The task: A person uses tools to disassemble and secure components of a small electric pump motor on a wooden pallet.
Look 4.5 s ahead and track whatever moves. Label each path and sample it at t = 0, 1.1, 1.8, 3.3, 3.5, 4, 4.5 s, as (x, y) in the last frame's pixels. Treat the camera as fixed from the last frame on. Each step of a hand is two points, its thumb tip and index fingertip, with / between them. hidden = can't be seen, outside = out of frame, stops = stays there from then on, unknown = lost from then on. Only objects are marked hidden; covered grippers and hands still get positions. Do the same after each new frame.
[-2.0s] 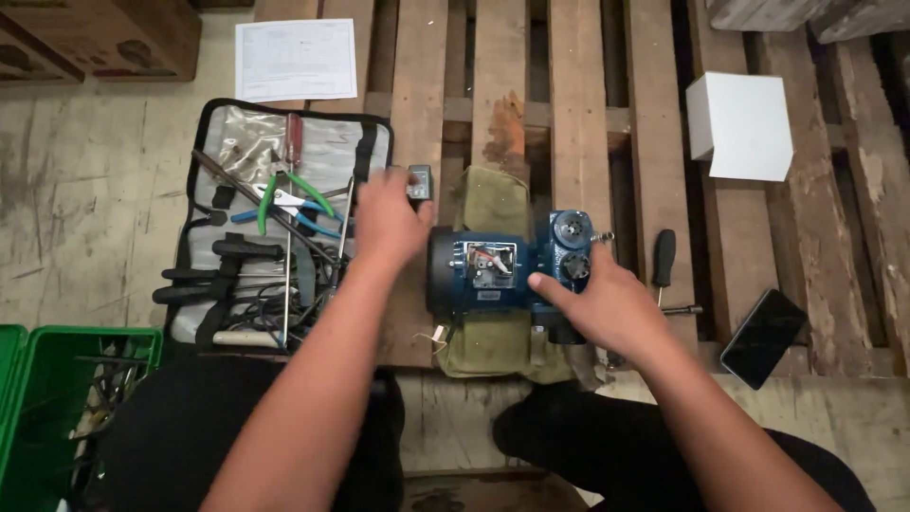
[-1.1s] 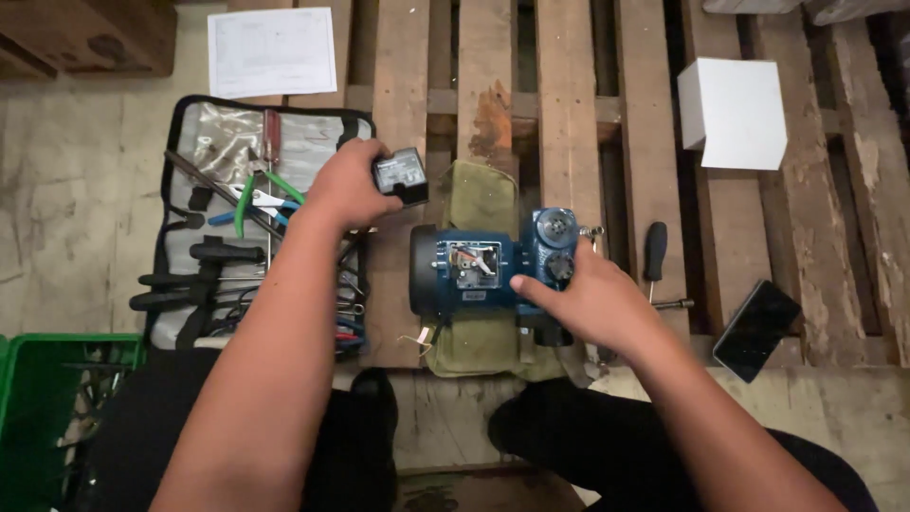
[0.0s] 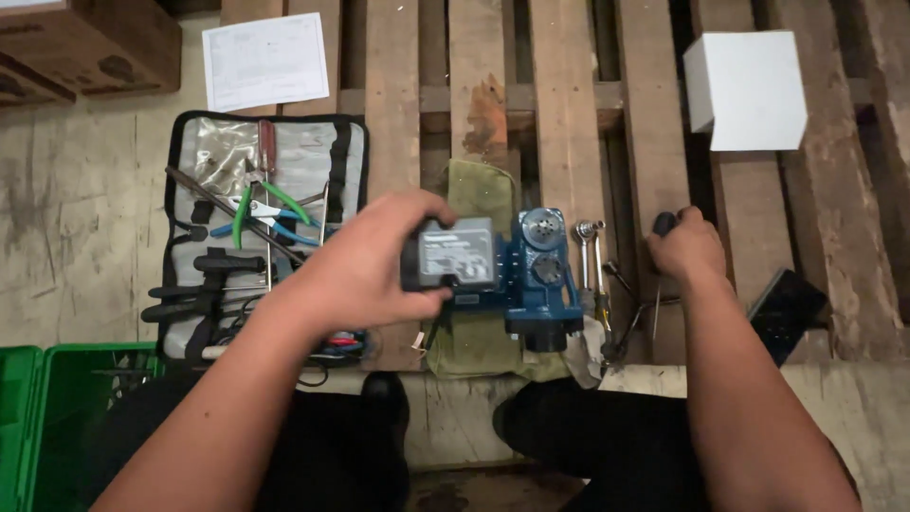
black terminal box cover with Panasonic label: (455, 256) (484, 265) (463, 256) (462, 241) (478, 224) (467, 236) (451, 248)
black-handled screwdriver: (661, 270) (573, 270) (515, 259) (521, 250) (543, 238) (530, 238) (504, 248)
left hand: (440, 299)/(451, 223) (464, 312)/(457, 227) (447, 296)/(450, 211) (430, 285)/(433, 208) (402, 270)/(405, 228) (438, 265)/(439, 258) (430, 263)/(427, 258)
right hand: (651, 233)/(687, 214) (532, 320)/(526, 213) (490, 293)/(488, 214) (500, 290)/(497, 215) (512, 277)/(516, 196) (496, 282)/(497, 199) (480, 290)/(477, 213)

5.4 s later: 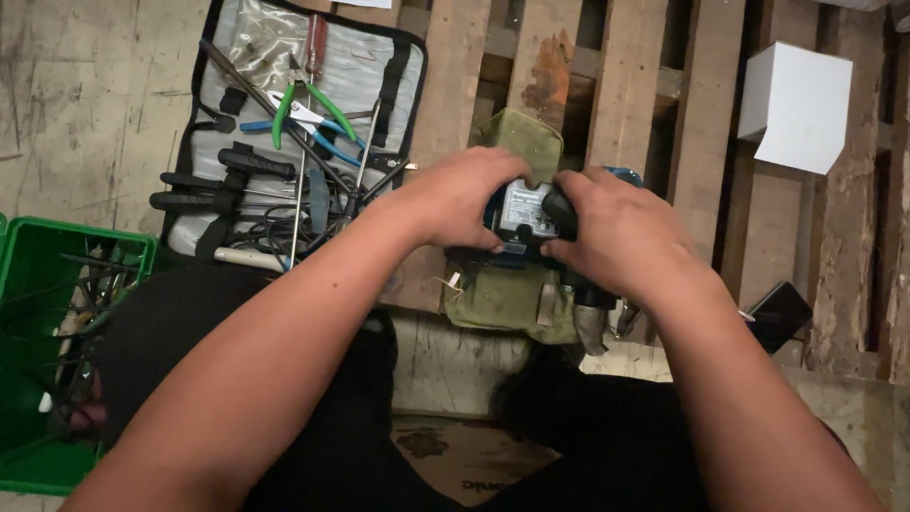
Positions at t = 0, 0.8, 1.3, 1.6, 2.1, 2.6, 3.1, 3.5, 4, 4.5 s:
black-handled screwdriver: (562, 213) (763, 221) (790, 207) (640, 66) (596, 85) (544, 44) (615, 83) (673, 195) (734, 274) (628, 247)
left hand: (497, 252)/(526, 175) (501, 258)/(523, 177) (503, 258)/(522, 181) (509, 258)/(524, 185) (510, 241)/(521, 180) (496, 247)/(523, 156) (558, 155)/(565, 104) (596, 189)/(607, 150) (521, 154)/(526, 171) (492, 261)/(505, 208)
right hand: (556, 253)/(562, 186) (857, 119)/(797, 129) (841, 105)/(806, 130) (614, 89)/(612, 73) (516, 103)/(520, 98) (526, 64)/(529, 63) (568, 106)/(579, 114) (595, 167)/(597, 196) (768, 230)/(743, 218) (647, 252)/(661, 219)

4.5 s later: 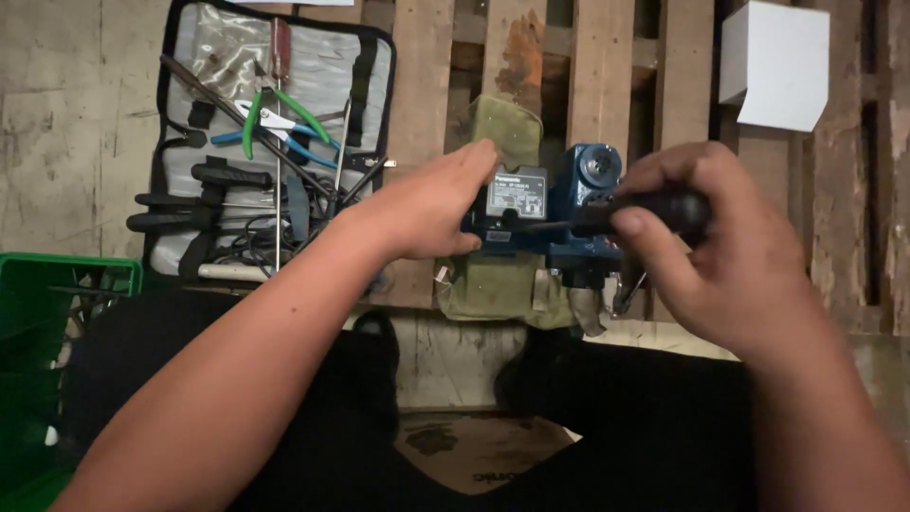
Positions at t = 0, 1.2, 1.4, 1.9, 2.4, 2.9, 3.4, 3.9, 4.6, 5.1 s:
black-handled screwdriver: (611, 218) (552, 218) (545, 214) (539, 213) (532, 213) (560, 208) (564, 195) (565, 188) (565, 181) (567, 167)
left hand: (478, 247)/(485, 191) (482, 240)/(481, 175) (481, 239)/(479, 174) (479, 240)/(480, 171) (480, 241)/(479, 169) (481, 242)/(484, 161) (484, 241)/(481, 162) (482, 242)/(484, 159) (487, 230)/(471, 158) (493, 221)/(465, 166)
right hand: (631, 220)/(642, 186) (553, 248)/(550, 203) (551, 236)/(552, 203) (529, 212)/(577, 188) (532, 237)/(535, 192) (519, 220)/(542, 197) (546, 214)/(563, 168) (531, 186)/(577, 182) (570, 173)/(596, 138) (584, 130)/(614, 132)

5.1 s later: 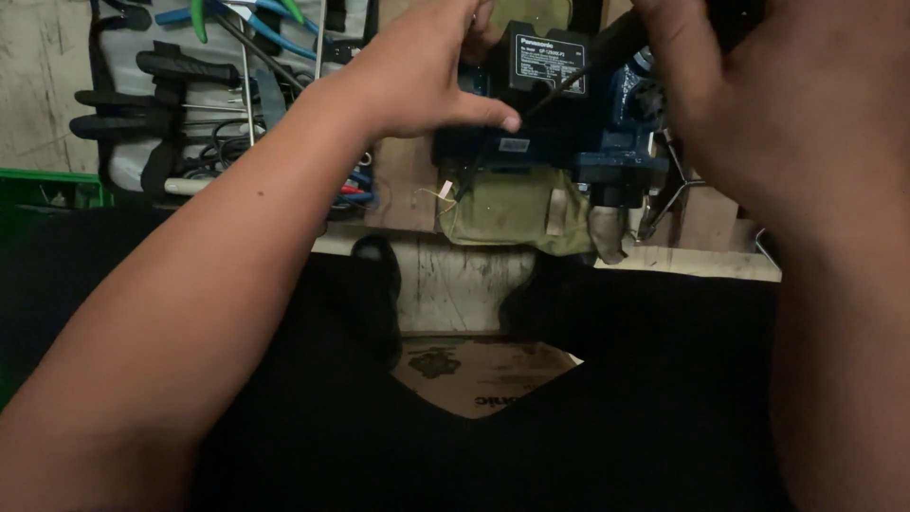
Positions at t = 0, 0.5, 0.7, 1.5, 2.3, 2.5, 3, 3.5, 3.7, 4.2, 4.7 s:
black terminal box cover with Panasonic label: (547, 67) (539, 86) (532, 90) stops
black-handled screwdriver: (619, 43) (602, 73) (602, 91) (599, 105) (584, 98) (584, 113) (608, 103) (593, 112) (586, 116) (621, 89) (628, 89)
left hand: (510, 125)/(477, 47) (492, 140)/(499, 43) (488, 149)/(513, 30) (493, 149)/(508, 41) (513, 118)/(515, 28) (514, 105)/(506, 35) (514, 101)/(494, 37) stops
right hand: outside (596, 51)/(642, 6) (567, 110)/(612, 52) (601, 93)/(656, 62) (557, 128)/(615, 61) (563, 149)/(591, 86) (572, 104)/(638, 116) (552, 126)/(604, 103) (585, 141)/(602, 107) (572, 93)/(665, 115) (563, 68)/(650, 110)

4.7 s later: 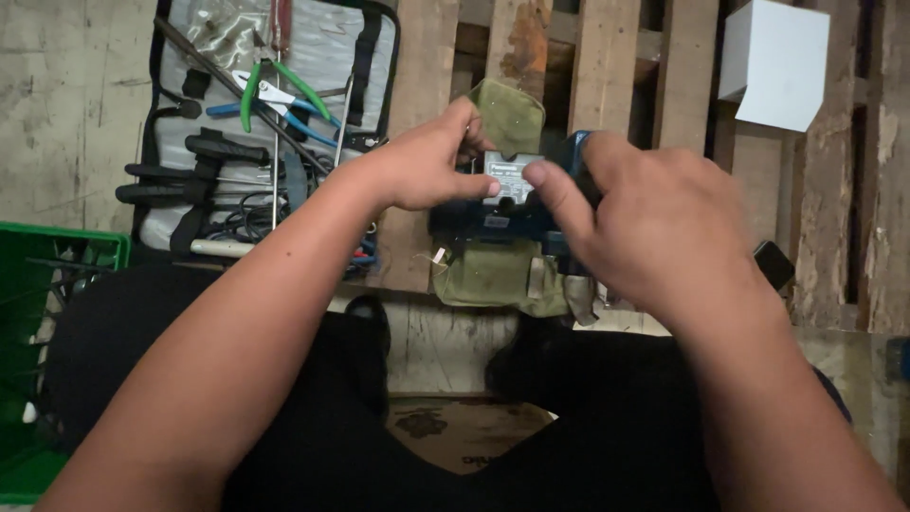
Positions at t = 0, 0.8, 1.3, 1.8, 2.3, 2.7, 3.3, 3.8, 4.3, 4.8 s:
black-handled screwdriver: (580, 188) (576, 194) (554, 212) (549, 212) (586, 201) (554, 204) (568, 193) (570, 198) (562, 198) (555, 203)
right hand: (534, 172)/(598, 202) (538, 210)/(588, 209) (537, 240)/(564, 190) (546, 236)/(573, 199) (549, 201)/(604, 208) (552, 220)/(570, 190) (526, 200)/(565, 173) (538, 200)/(558, 183) (546, 218)/(564, 152) (543, 221)/(566, 180)

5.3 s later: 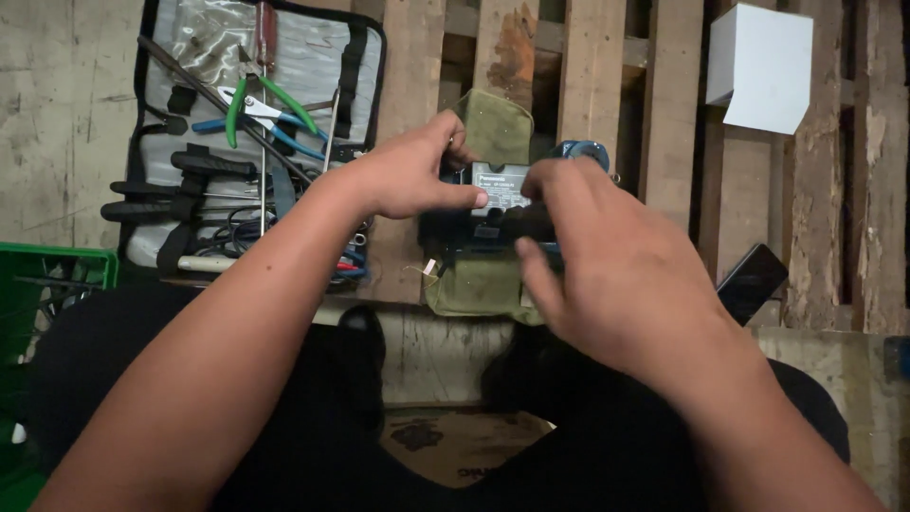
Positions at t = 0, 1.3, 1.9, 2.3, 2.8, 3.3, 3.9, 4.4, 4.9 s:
black-handled screwdriver: (529, 222) (670, 127) (691, 83) (692, 90) (693, 86) (692, 87) (674, 88) (605, 74) (552, 87)
small silver screw: hidden hidden (488, 127) (503, 136) (512, 126) (515, 126) (507, 136) (495, 152) hidden
left hand: (484, 202)/(460, 157) (466, 116)/(467, 136) (493, 136)/(508, 87) (504, 143)/(510, 130) (513, 132)/(517, 118) (515, 130)/(521, 118) (508, 146)/(521, 125) (491, 149)/(515, 128) (482, 172)/(507, 129)
right hand: (521, 242)/(542, 195) (727, 118)/(774, 82) (755, 64)/(767, 49) (773, 57)/(768, 44) (776, 53)/(770, 39) (779, 55)/(773, 42) (743, 63)/(746, 41) (614, 64)/outside (534, 93)/(556, 32)

